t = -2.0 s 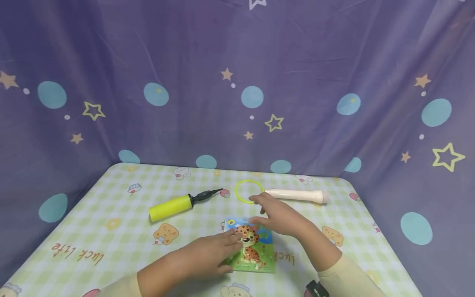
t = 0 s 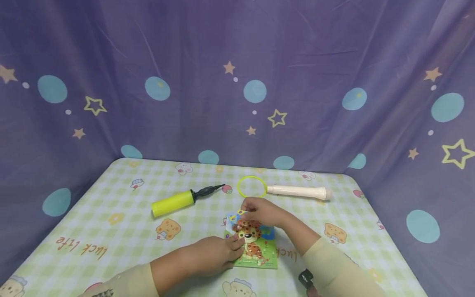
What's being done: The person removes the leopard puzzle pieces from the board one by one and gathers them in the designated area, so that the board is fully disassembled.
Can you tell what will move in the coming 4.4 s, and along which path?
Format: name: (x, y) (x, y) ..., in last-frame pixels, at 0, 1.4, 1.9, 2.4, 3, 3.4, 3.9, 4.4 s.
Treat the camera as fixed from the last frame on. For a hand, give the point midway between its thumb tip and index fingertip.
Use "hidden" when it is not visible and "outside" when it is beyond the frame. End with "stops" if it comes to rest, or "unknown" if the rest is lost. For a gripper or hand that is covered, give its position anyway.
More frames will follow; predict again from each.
puzzle corner piece with bee and leopard ear: (241, 216) hidden hidden hidden hidden hidden (284, 221) (284, 221)
puzzle edge piece with leopard forehead: (250, 224) (250, 224) (247, 222) (249, 219) (256, 211) (266, 212) (294, 216) (298, 221)
right hand: (237, 215) (239, 223) (236, 228) (239, 221) (247, 217) (260, 211) (286, 213) (292, 219)

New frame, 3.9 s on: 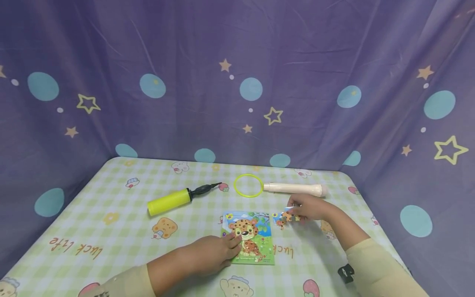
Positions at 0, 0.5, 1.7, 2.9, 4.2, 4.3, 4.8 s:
puzzle corner piece with sky and leaves: (262, 219) (262, 219) (260, 223) (257, 225) (315, 220) stops
right hand: (283, 210) (289, 216) (248, 231) (247, 229) (309, 217) (309, 217) (296, 213)

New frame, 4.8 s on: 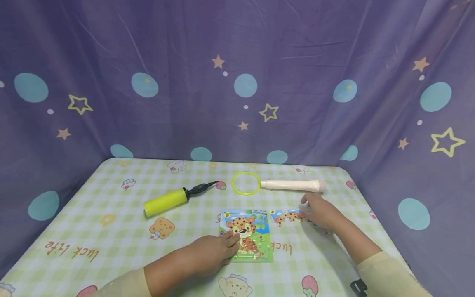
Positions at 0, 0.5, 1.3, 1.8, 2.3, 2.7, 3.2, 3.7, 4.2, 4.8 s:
puzzle edge piece with blue bush and grass: (262, 233) (262, 233) (258, 233) (267, 226) (296, 223) (311, 233) (315, 231) (314, 231) (316, 231) (319, 232)
right hand: (294, 210) (248, 232) (246, 237) (255, 228) (288, 222) (305, 230) (311, 224) (310, 224) (293, 215) (236, 235)

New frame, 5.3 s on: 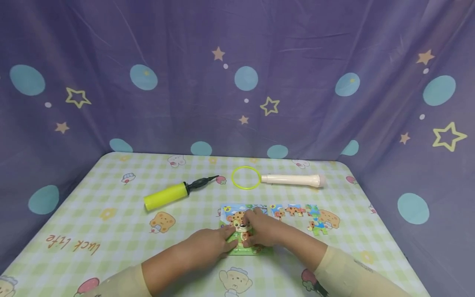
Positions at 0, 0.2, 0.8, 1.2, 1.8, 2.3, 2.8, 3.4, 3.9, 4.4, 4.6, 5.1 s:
puzzle piece with leopard face: (243, 227) (244, 226) (244, 227) (243, 226) (254, 216) (291, 218) (299, 226) stops
right hand: (237, 233) (237, 230) (237, 230) (237, 228) (247, 210) (285, 211) (292, 221) (291, 220) (245, 219) (231, 230) (231, 230) (233, 224)

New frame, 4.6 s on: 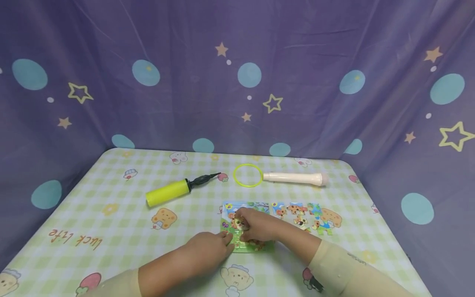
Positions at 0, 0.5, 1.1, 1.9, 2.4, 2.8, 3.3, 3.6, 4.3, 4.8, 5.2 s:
puzzle edge piece with leopard cheek and grass: (232, 224) (231, 223) (280, 218) (281, 225) hidden hidden hidden (284, 227) stops
puzzle corner piece with grass and leopard tail: (264, 243) (264, 243) (264, 243) (264, 243) (264, 240) (263, 239) (270, 235) (303, 230) (331, 250) stops
left hand: (224, 253) (223, 256) (227, 252) (231, 252) (236, 251) (236, 252) (236, 252) (237, 252) (234, 254) stops
right hand: (232, 228) (234, 222) (275, 215) (272, 222) (254, 238) (254, 239) (264, 228) (294, 222) (324, 246) (324, 245) (303, 225)

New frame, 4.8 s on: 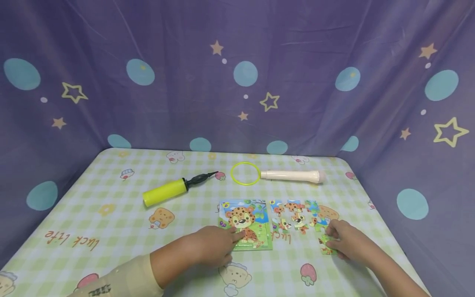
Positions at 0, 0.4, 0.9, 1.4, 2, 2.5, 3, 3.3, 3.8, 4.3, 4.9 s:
puzzle edge piece with leopard paws: (246, 241) (246, 241) (246, 241) (243, 238) (246, 236) (263, 227) (302, 233) (305, 241) (304, 240) (306, 239) (308, 237)
right hand: (321, 241) (300, 223) (244, 228) (241, 240) (242, 238) (258, 224) (295, 229) (300, 238) (302, 237) (257, 229) (231, 240)

